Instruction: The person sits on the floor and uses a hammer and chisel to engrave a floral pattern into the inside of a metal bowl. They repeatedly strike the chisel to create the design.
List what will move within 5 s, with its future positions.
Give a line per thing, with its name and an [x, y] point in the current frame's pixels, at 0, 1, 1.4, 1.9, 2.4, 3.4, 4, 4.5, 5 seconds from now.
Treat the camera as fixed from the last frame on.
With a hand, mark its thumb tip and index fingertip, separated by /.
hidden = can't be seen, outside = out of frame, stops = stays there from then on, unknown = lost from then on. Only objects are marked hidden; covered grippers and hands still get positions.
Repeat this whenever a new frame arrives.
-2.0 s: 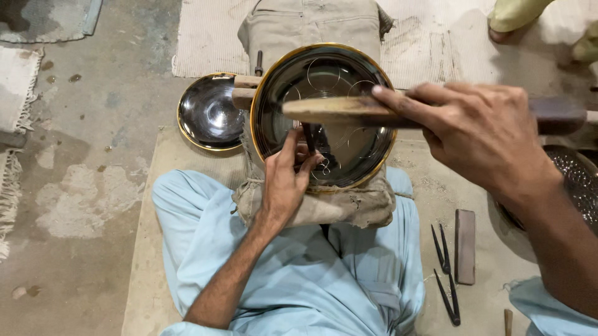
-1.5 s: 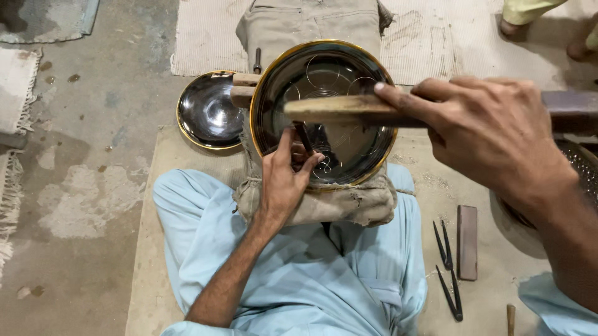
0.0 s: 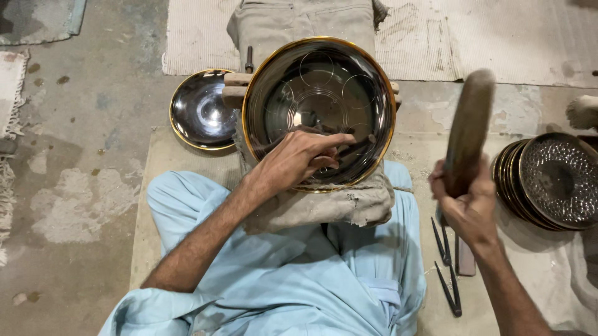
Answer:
long wooden mallet stick: [464, 149] [441, 226] [461, 216] [457, 206] [435, 226] [435, 166] [433, 146] [425, 94] [427, 98]
small dark metal chisel: [336, 146] [359, 182] [359, 149] [366, 170] [365, 176] [341, 142] [321, 130] stops
left hand: [336, 166]/[352, 135] [333, 170]/[362, 170] [346, 163]/[367, 141] [340, 172]/[370, 161] [334, 163]/[369, 166] [331, 160]/[350, 134] [325, 150]/[318, 119] stops
right hand: [436, 176]/[447, 157] [421, 203]/[431, 202] [406, 215]/[423, 207] [413, 206]/[421, 211] [412, 210]/[424, 208] [439, 189]/[449, 157] [437, 175]/[441, 134] [448, 116]/[435, 73] [447, 122]/[430, 79]

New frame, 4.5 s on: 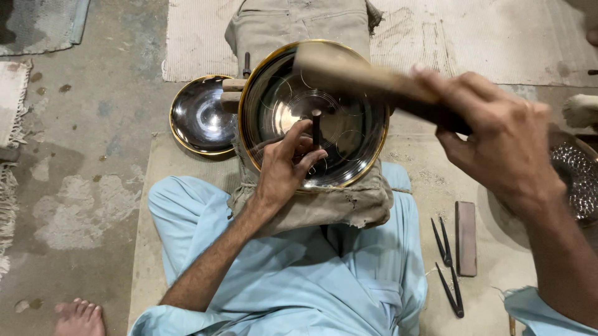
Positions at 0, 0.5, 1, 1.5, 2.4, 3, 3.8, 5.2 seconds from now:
long wooden mallet stick: [420, 98] [423, 102] [442, 104] [433, 120] [428, 154] [450, 179] [424, 166] [433, 167]
small dark metal chisel: [316, 133] [317, 133] [324, 135] [328, 137] [334, 147] [352, 159] [318, 131] [334, 153]
left hand: [324, 154]/[311, 121] [322, 155]/[312, 121] [326, 158]/[322, 125] [326, 158]/[327, 127] [327, 164]/[340, 135] [333, 174]/[355, 153] [309, 150]/[318, 118] [324, 172]/[335, 142]
right hand: [444, 119]/[431, 77] [443, 125]/[426, 83] [455, 139]/[452, 79] [439, 154]/[432, 99] [441, 173]/[435, 133] [421, 193]/[434, 176] [397, 183]/[410, 173] [418, 194]/[432, 170]

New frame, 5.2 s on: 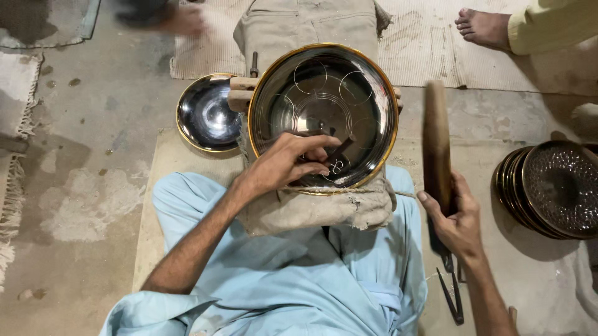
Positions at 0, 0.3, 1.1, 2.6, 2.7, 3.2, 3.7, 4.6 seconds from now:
long wooden mallet stick: [437, 168] [423, 168] [412, 178] [437, 141] [416, 160] [430, 135] [389, 82] [432, 127]
small dark metal chisel: [337, 152] [345, 158] [341, 157] [327, 149] [325, 149] [301, 148] [302, 147] [321, 146]
left hand: [327, 171]/[339, 140] [325, 176]/[347, 148] [325, 173]/[350, 150] [318, 172]/[323, 141] [320, 172]/[321, 138] [313, 162]/[293, 137] [314, 164]/[296, 139] [321, 169]/[318, 136]
right hand: [422, 195]/[437, 172] [419, 197]/[438, 160] [416, 198]/[425, 166] [426, 169]/[448, 118] [427, 181]/[415, 142] [430, 147]/[405, 124] [411, 113]/[385, 56] [433, 145]/[402, 108]

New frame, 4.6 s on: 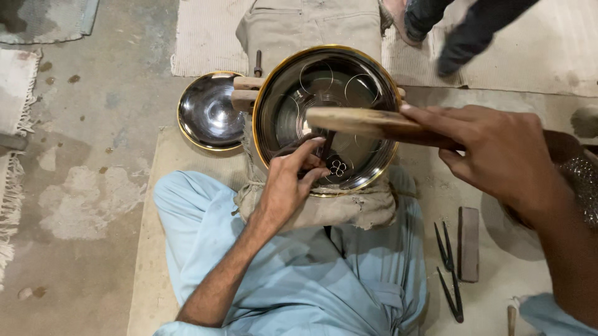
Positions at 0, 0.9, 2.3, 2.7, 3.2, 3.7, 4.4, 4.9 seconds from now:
long wooden mallet stick: [439, 132] [430, 165] [423, 152] [406, 94] [405, 96] [407, 110] [418, 134] [432, 144]
small dark metal chisel: [326, 148] [342, 153] [302, 145] [303, 146] [306, 144] [308, 146] [312, 145] [332, 151]
left hand: [325, 172]/[323, 139] [332, 177]/[338, 146] [313, 165]/[300, 131] [313, 165]/[301, 133] [312, 164]/[302, 134] [314, 167]/[304, 134] [315, 169]/[307, 136] [321, 173]/[334, 139]
right hand: [439, 150]/[410, 111] [438, 193]/[439, 152] [424, 171]/[419, 134] [416, 125]/[411, 75] [416, 122]/[400, 72] [422, 137]/[407, 91] [431, 153]/[401, 116] [433, 171]/[442, 122]

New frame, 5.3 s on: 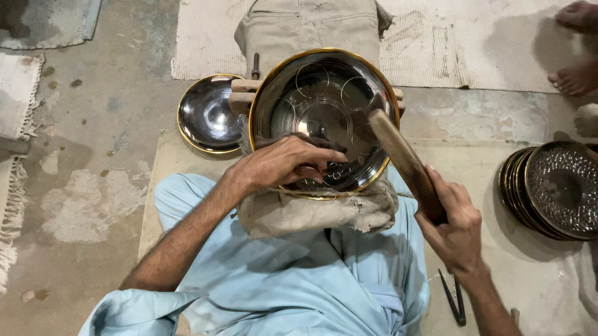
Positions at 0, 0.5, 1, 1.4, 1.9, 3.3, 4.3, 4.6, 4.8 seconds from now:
long wooden mallet stick: [418, 179] [400, 202] [404, 183] [433, 135] [407, 112] [388, 97] [443, 181] [446, 188] [441, 191]
small dark metal chisel: [340, 164] [341, 172] [331, 156] [318, 145] [300, 144] [290, 148] [344, 164] [349, 165] [348, 161]
left hand: [321, 180]/[348, 157] [320, 181]/[347, 163] [309, 175]/[336, 146] [313, 166]/[317, 134] [306, 165]/[297, 133] [303, 166]/[286, 141] [322, 177]/[347, 152] stops
right hand: [418, 210]/[432, 169] [405, 227]/[413, 194] [415, 199]/[415, 166] [419, 162]/[445, 114] [415, 126]/[398, 94] [399, 113]/[373, 83] [432, 197]/[455, 161] [423, 194]/[436, 174] [425, 194]/[457, 164]

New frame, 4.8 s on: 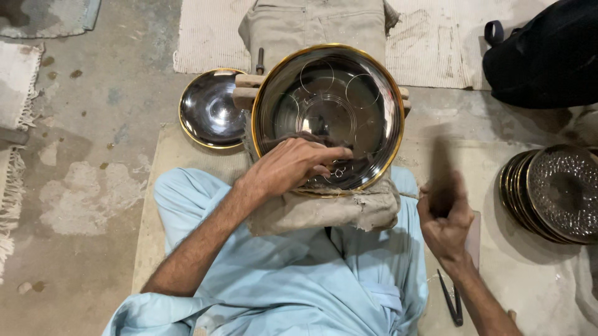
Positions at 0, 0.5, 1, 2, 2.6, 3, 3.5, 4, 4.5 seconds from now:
long wooden mallet stick: [442, 189] [449, 151] [427, 117] [427, 138] [411, 93] [431, 108] [422, 109] [421, 107] [443, 122]
small dark metal chisel: [349, 158] [335, 147] [321, 139] [309, 142] [296, 143] [299, 144] [312, 140] [319, 140] [332, 143]
left hand: [326, 173]/[349, 151] [319, 164]/[331, 135] [317, 159]/[317, 129] [314, 160]/[307, 130] [311, 158]/[295, 131] [315, 160]/[294, 130] [316, 161]/[308, 129] [319, 162]/[316, 131] [323, 166]/[328, 135]
right hand: [426, 192]/[459, 162] [431, 166]/[454, 129] [431, 141]/[433, 94] [435, 151]/[410, 122] [423, 118]/[411, 65] [424, 118]/[380, 95] [422, 133]/[401, 99] [426, 145]/[425, 88] [427, 151]/[446, 104]

